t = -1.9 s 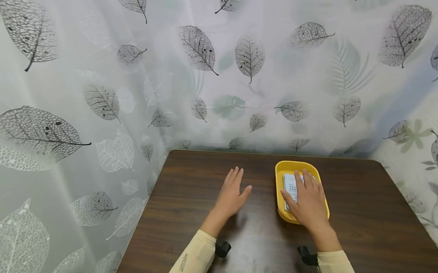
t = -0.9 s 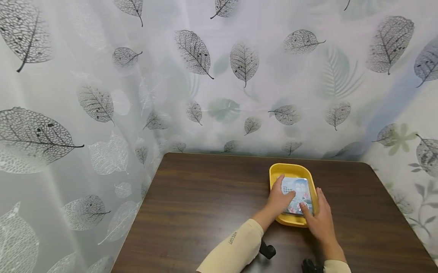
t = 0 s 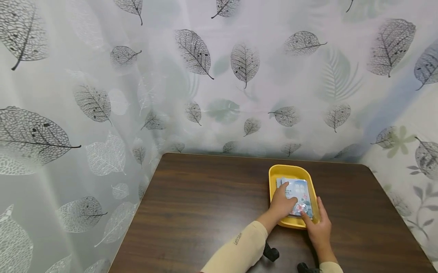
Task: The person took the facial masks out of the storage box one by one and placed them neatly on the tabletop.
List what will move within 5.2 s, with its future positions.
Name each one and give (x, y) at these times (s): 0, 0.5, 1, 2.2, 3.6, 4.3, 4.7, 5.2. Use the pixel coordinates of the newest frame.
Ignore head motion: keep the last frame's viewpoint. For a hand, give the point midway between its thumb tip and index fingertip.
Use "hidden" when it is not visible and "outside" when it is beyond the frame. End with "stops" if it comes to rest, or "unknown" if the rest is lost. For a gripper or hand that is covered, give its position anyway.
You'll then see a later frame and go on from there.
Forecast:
blue floral mask packet: (296, 197) (298, 194) (297, 189) (249, 172) (252, 185) stops
left hand: (295, 190) (299, 193) (294, 189) (243, 173) (247, 188) (247, 188) (248, 187) (264, 168)

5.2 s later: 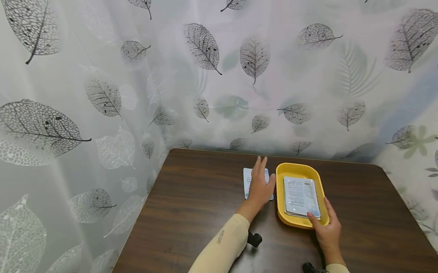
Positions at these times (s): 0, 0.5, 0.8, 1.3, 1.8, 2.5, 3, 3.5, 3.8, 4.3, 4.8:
pale blue mask packet with text: (301, 196) (301, 196) (301, 196) (305, 197) (305, 194) (307, 194) (308, 195) (308, 194) (307, 192) (299, 180) (291, 164)
left hand: (272, 166) (304, 168) (301, 181) (302, 186) (305, 186) (310, 188) (311, 190) (308, 188) (306, 186) (301, 178) (292, 162)

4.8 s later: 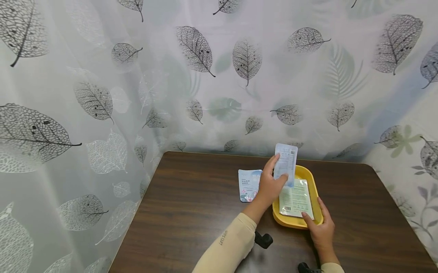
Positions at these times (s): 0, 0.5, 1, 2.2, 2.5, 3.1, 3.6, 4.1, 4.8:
pale blue mask packet with text: (285, 165) (261, 155) (236, 162) (233, 181) stops
left hand: (285, 163) (260, 151) (232, 159) (227, 179) (228, 179) unknown

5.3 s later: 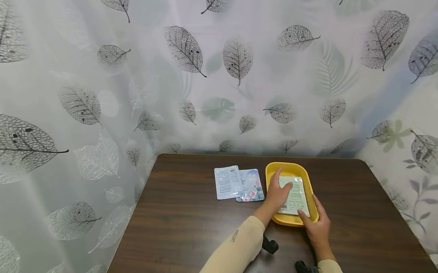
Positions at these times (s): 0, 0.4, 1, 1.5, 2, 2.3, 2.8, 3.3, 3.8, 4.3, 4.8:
light green mask packet: (293, 196) (292, 195) (294, 195) (296, 194) (298, 195) (298, 193) (297, 191) (296, 187) (287, 174) (279, 162) (269, 156)
left hand: (289, 175) (291, 182) (295, 186) (299, 187) (300, 189) (299, 188) (297, 184) (294, 182) (285, 170) (275, 159) (264, 152)

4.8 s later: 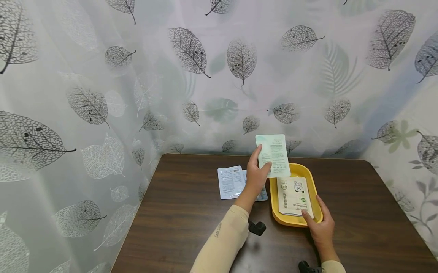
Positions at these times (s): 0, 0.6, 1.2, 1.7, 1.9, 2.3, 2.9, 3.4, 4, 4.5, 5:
light green mask packet: (272, 156) (258, 150) (243, 150) (229, 151) (226, 152) (218, 159) (213, 171) (214, 177) (216, 179) stops
left hand: (268, 153) (252, 148) (238, 148) (224, 150) (220, 151) (213, 158) (208, 169) (210, 175) (212, 179) stops

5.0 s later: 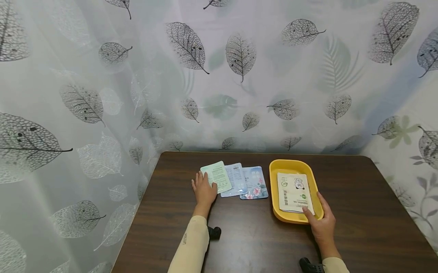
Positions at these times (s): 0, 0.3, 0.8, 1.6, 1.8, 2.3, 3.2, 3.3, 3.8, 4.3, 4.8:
left hand: (212, 178) (210, 175) (221, 156) (267, 158) (280, 163) (294, 175) (302, 192) (302, 192) (302, 194) (304, 191) (302, 186)

